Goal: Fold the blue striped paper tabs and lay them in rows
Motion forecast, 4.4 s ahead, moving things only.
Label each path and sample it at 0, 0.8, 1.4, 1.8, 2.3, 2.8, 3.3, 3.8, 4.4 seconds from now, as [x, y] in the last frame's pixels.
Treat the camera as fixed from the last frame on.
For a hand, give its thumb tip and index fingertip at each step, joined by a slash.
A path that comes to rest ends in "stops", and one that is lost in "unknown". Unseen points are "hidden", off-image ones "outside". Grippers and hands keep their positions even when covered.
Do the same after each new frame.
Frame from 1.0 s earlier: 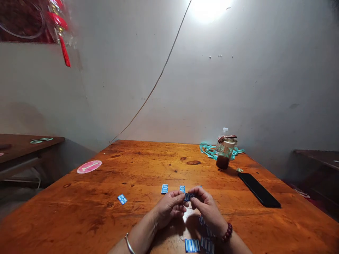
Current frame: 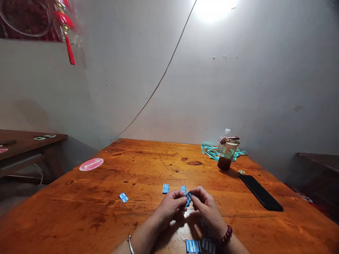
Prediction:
left hand: [189, 198]/[188, 200] [188, 200]/[187, 203] [187, 194]/[187, 199] [188, 195]/[188, 200] [189, 199]/[190, 195] [193, 210]/[193, 201] [187, 195]/[191, 199] [190, 200]/[188, 200] [190, 197]/[191, 197]
right hand: [191, 195]/[189, 196] [187, 211]/[184, 192] [191, 198]/[187, 192] [189, 199]/[185, 193] [191, 202]/[191, 202] [190, 208]/[187, 203] [190, 207]/[188, 203] [192, 199]/[193, 198] [192, 199]/[194, 199]

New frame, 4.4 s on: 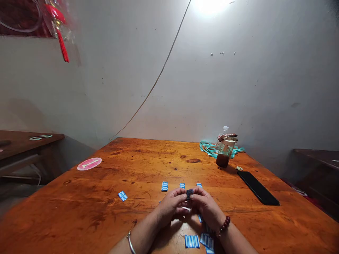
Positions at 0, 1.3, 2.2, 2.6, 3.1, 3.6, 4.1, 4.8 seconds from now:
stack of blue striped paper tabs: [190, 193] [188, 192] [191, 198] [183, 209] stops
blue striped paper tab strip: hidden hidden [206, 218] [206, 218] [206, 218] [206, 218] [206, 218] [184, 189]
left hand: [188, 194]/[190, 194] [188, 193]/[189, 195] [175, 179]/[175, 178] [173, 179]/[174, 179] [174, 180]/[175, 178] [198, 219]/[201, 221] [194, 208]/[196, 214] [183, 187]/[183, 188]
right hand: [190, 196]/[192, 196] [191, 192]/[187, 186] [192, 195]/[193, 196] [188, 203]/[185, 205] [190, 200]/[188, 194] [213, 225]/[209, 214] [213, 220]/[213, 221] [194, 194]/[191, 198]

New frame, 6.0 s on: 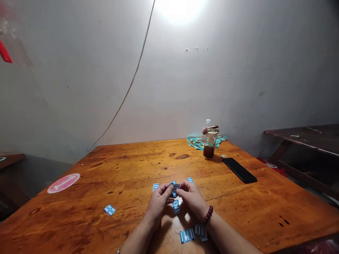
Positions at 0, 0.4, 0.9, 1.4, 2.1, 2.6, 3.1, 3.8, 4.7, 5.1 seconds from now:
blue striped paper tab strip: [175, 186] [170, 187] [171, 188] [169, 187] [165, 188] [167, 189] [171, 191] [168, 186] hidden hidden
blue striped paper tab strip: [201, 231] [201, 231] [204, 224] [175, 186] [169, 189] [171, 191] hidden hidden hidden hidden
blue striped paper tab strip: [204, 238] [204, 238] [204, 238] [204, 238] [204, 238] [194, 213] [175, 193] hidden hidden hidden
blue striped paper tab strip: [187, 236] [187, 236] [187, 236] [187, 236] [187, 236] [187, 236] [187, 236] hidden [172, 191] [173, 192]
right hand: [175, 191]/[178, 192] [198, 226]/[193, 217] [203, 221]/[203, 220] [174, 188]/[181, 192] [190, 209]/[187, 202] [198, 213]/[197, 214] [183, 196]/[183, 198] [180, 205]/[179, 206] [175, 188]/[178, 190] [175, 190]/[177, 189]

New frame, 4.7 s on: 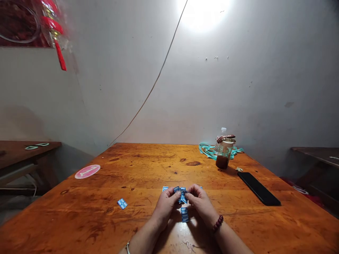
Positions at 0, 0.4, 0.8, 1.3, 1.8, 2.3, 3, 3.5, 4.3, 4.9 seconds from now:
left hand: [183, 192]/[184, 193] [184, 192]/[186, 195] [185, 193]/[187, 198] [185, 192]/[190, 195] [187, 199]/[190, 203] [185, 192]/[191, 194] [182, 191]/[185, 197] [180, 189]/[182, 196] [185, 192]/[188, 196] [182, 190]/[187, 193]
right hand: [185, 193]/[188, 196] [185, 194]/[187, 195] [186, 195]/[187, 194] [187, 193]/[189, 194] [188, 197]/[188, 198] [189, 193]/[190, 194] [187, 198]/[181, 192] [186, 196]/[182, 195] [187, 191]/[183, 190] [188, 190]/[186, 187]

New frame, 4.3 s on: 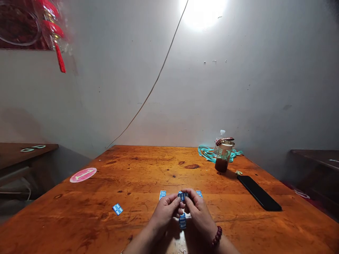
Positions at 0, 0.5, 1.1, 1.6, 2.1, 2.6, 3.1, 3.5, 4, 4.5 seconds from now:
blue striped paper tab strip: [182, 197] [182, 197] [185, 196] [206, 219] stops
left hand: [183, 197]/[186, 201] [180, 194]/[185, 198] [181, 197]/[186, 199] [178, 192]/[181, 194] [178, 192]/[180, 194] [176, 193]/[176, 207] [154, 172]/[156, 170] [154, 177]/[157, 175] [161, 181]/[162, 176] [161, 181]/[163, 179]
right hand: [185, 196]/[181, 195] [186, 194]/[184, 191] [190, 191]/[190, 195] [211, 215]/[208, 215] [209, 210]/[205, 206] [208, 192]/[207, 195] [210, 178]/[209, 175] [205, 186]/[204, 184] unknown

